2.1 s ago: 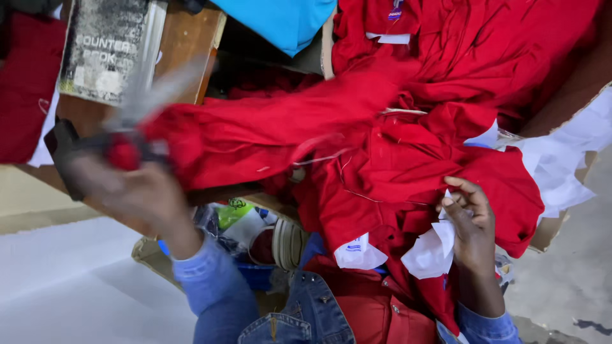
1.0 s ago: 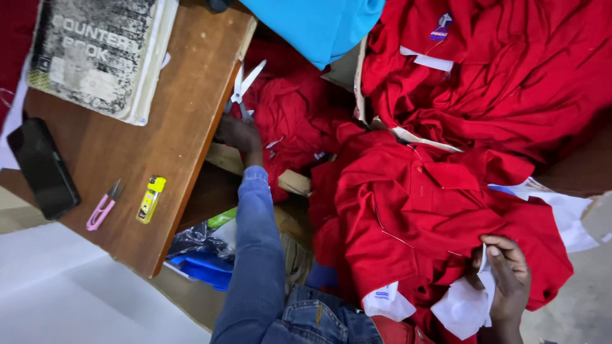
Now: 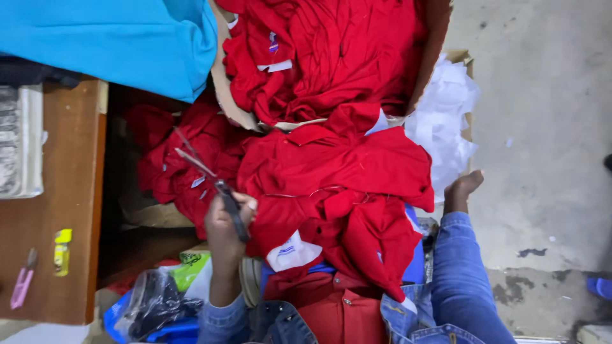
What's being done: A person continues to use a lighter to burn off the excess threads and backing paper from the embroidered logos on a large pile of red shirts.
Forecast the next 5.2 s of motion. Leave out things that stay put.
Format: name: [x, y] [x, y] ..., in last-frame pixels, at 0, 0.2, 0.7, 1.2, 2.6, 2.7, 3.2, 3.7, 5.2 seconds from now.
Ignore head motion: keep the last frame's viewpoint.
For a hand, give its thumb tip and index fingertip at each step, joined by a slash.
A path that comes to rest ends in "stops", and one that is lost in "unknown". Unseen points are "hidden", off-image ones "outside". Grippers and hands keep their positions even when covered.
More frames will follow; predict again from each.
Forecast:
large black-handled scissors: [216, 182] [284, 190] [277, 167] [407, 213] [326, 183] [305, 165] [273, 162] [274, 154] [340, 243]
red polo shirt: [335, 177] [335, 177] [372, 175] [365, 182] [390, 161] [393, 158] [397, 153] [399, 134] [386, 155]
white backing paper piece: [293, 253] [293, 253] [319, 252] hidden [398, 245] [375, 241] [375, 214] [366, 180] [401, 192]
left hand: [257, 204]/[248, 201] [301, 216]/[292, 210] [307, 199]/[300, 194] [409, 273]/[403, 265] [355, 225]/[350, 203] [346, 205]/[336, 188] [324, 183]/[318, 174] [320, 195]/[310, 183] [325, 275]/[319, 267]
right hand: [479, 172]/[479, 169] [492, 175]/[485, 173] [333, 241]/[327, 228] [388, 217]/[380, 207] [388, 209]/[384, 197] [380, 220]/[380, 221] [395, 202]/[392, 196] [427, 192]/[431, 191] [399, 200]/[392, 206]

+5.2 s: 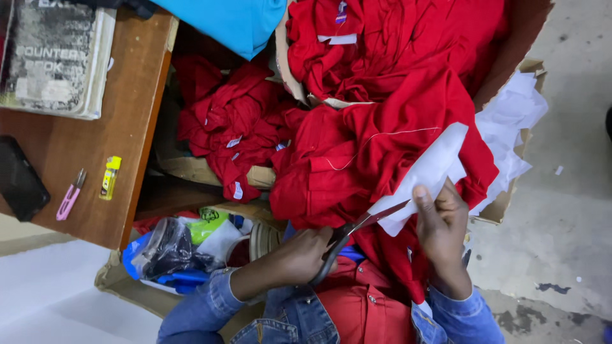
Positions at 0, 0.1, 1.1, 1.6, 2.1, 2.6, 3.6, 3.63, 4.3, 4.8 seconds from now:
large black-handled scissors: [350, 228] [351, 224] [356, 217] [336, 226] [346, 234] [348, 236] [342, 236] [344, 236] [349, 232] [351, 233]
red polo shirt: [406, 143] [403, 140] [400, 133] [410, 144] [411, 138] [405, 143] [425, 137] [428, 138] [422, 145] [418, 145]
white backing paper piece: [424, 179] [422, 180] [395, 197] [403, 215] [418, 208] [401, 224] [466, 225] [468, 226] [428, 226] [411, 235]
left hand: [333, 259]/[326, 250] [336, 255]/[326, 248] [346, 251]/[336, 232] [294, 233]/[296, 224] [322, 258]/[316, 239] [325, 267]/[316, 256] [322, 248]/[309, 234] [315, 249]/[309, 236] [328, 253]/[316, 242] [326, 251]/[319, 241]
right hand: [420, 186]/[411, 194] [416, 192]/[411, 209] [383, 219]/[390, 233] [452, 200]/[414, 190] [412, 217]/[413, 222] [387, 237]/[387, 243] [445, 235]/[448, 240] [449, 236]/[451, 231] [417, 234]/[421, 231] [398, 241]/[403, 230]

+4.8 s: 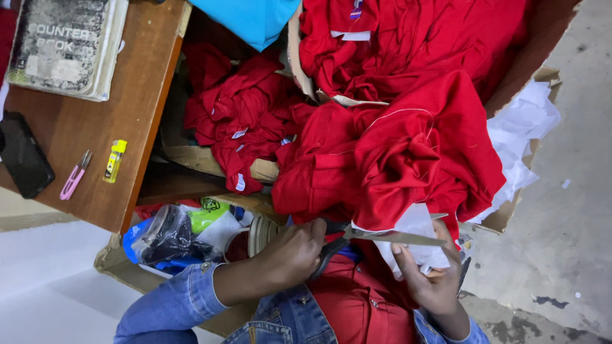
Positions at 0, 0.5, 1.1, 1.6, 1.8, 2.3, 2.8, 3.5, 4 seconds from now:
large black-handled scissors: [352, 233] [347, 228] [337, 235] [339, 239] [345, 213] [439, 140] [83, 83] [367, 91] [482, 311]
red polo shirt: [426, 148] [426, 151] [436, 155] [415, 155] [405, 154] [403, 147] [256, 76] [273, 103] [273, 103]
white backing paper piece: [413, 239] [402, 254] [416, 251] [381, 258] [370, 251] [406, 251] [443, 216] hidden hidden
red polo shirt: hidden hidden hidden hidden hidden hidden [388, 180] [388, 180] [375, 189]
left hand: [325, 249]/[319, 239] [310, 239]/[311, 223] [295, 250]/[299, 240] [300, 262]/[302, 250] [331, 241]/[321, 234] [422, 146]/[402, 131] [89, 96]/[85, 112] [374, 131]/[358, 107] [447, 300]/[436, 288]
right hand: [399, 244]/[405, 233] [406, 239]/[399, 225] [413, 235]/[421, 233] [377, 239]/[373, 235] [368, 241]/[366, 234] [401, 232]/[404, 236] [448, 200]/[453, 201] [504, 149]/[511, 152] [384, 208]/[385, 177]

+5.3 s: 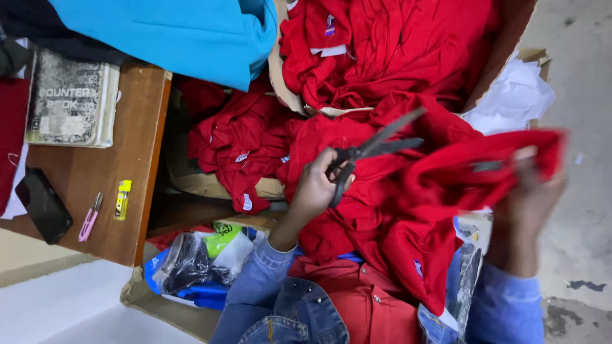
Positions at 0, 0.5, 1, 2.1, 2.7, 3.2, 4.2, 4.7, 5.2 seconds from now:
large black-handled scissors: [357, 154] [403, 165] [292, 134] [393, 162] [309, 143] [411, 199] [370, 136] [304, 198] [332, 252]
red polo shirt: [449, 182] [485, 134] [394, 159] [407, 137] [403, 132] [396, 151] [405, 141] [399, 148] [395, 142]
white backing paper piece: hidden hidden [349, 207] [422, 195] [376, 167] [399, 186] [426, 174] [402, 167] [413, 162]
left hand: [356, 177]/[348, 168] [399, 200]/[386, 181] [341, 173]/[330, 162] [374, 176]/[370, 167] [341, 179]/[326, 164] [393, 233]/[391, 200] [382, 173]/[370, 163] [315, 238]/[309, 222] [318, 283]/[312, 274]
right hand: [519, 153]/[520, 144] [596, 116]/[577, 98] [420, 132]/[444, 114] [429, 190]/[400, 170] [410, 200]/[417, 199] [385, 210]/[377, 207] [410, 200]/[406, 206] [399, 184]/[399, 193] [412, 178]/[405, 175]

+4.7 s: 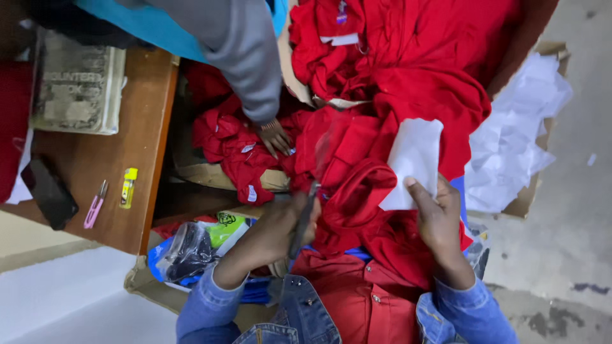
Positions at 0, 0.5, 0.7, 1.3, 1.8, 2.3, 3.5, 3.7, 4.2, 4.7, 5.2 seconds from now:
large black-handled scissors: [312, 191] [337, 247] [341, 233] [344, 230] [347, 226] [332, 224] [357, 227] [348, 204] [319, 143] [388, 125] [396, 132]
red polo shirt: [411, 143] [408, 137] [404, 133] [401, 133] [408, 136] [414, 140] [413, 143] [415, 147] [408, 147] [418, 140] [414, 138]
white backing paper piece: [413, 162] [425, 158] [402, 170] [399, 188] [396, 199] [403, 205] [407, 227] [383, 236] [522, 145] hidden hidden
small white backing paper piece: hidden hidden hidden hidden hidden hidden hidden [346, 179] [340, 164] [370, 200] [373, 195]
left hand: [322, 232]/[315, 216] [322, 277]/[316, 268] [324, 271]/[318, 261] [328, 261]/[324, 255] [330, 259]/[324, 250] [287, 229]/[286, 224] [343, 254]/[330, 246] [336, 240]/[330, 229] [332, 173]/[325, 154] [364, 171]/[375, 160] [378, 173]/[377, 164]
right hand: [409, 180]/[409, 190] [424, 174]/[416, 171] [388, 194]/[385, 197] [373, 216]/[383, 244] [369, 225]/[378, 237] [441, 204]/[398, 188] [384, 234]/[383, 224] [374, 237]/[378, 206] [509, 138]/[520, 144] [398, 189]/[379, 182] [396, 205]/[389, 197]

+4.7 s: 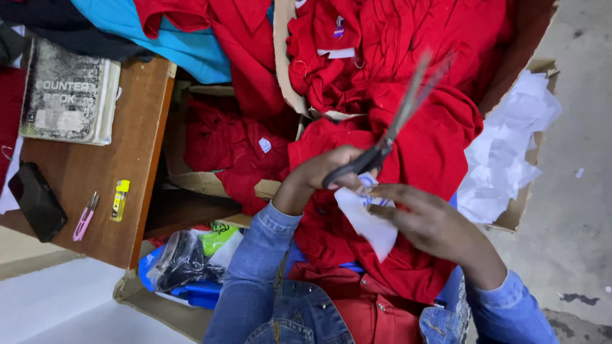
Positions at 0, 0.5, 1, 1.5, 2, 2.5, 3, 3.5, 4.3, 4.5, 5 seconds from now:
large black-handled scissors: [386, 143] [395, 150] [352, 177] [374, 148] [329, 241] [353, 220] [351, 224] [332, 234] [341, 238] [340, 237] [421, 137]
red polo shirt: [416, 158] [412, 155] [412, 146] [412, 152] [413, 146] [416, 150] [416, 149] [410, 154] [402, 152] [401, 150] [400, 161]
small white backing paper piece: [368, 218] [371, 212] [391, 183] [412, 185] [409, 170] [398, 188] [393, 205] [383, 229] [366, 231] [367, 232] [517, 179]
left hand: [362, 188]/[373, 177] [376, 190]/[375, 180] [374, 211]/[357, 197] [382, 180]/[366, 171] [315, 269]/[306, 266] [331, 257]/[324, 250] [333, 257]/[327, 250] [293, 239]/[293, 229] [311, 265]/[306, 256] [319, 260]/[312, 256] [413, 175]/[388, 133]
right hand: [396, 208]/[378, 202] [395, 225]/[387, 215] [397, 191]/[390, 205] [406, 191]/[397, 183] [412, 182]/[398, 177] [395, 207]/[386, 229] [391, 223]/[388, 228] [385, 222]/[382, 216] [373, 231]/[368, 232] [374, 233]/[370, 230] [524, 175]/[523, 179]

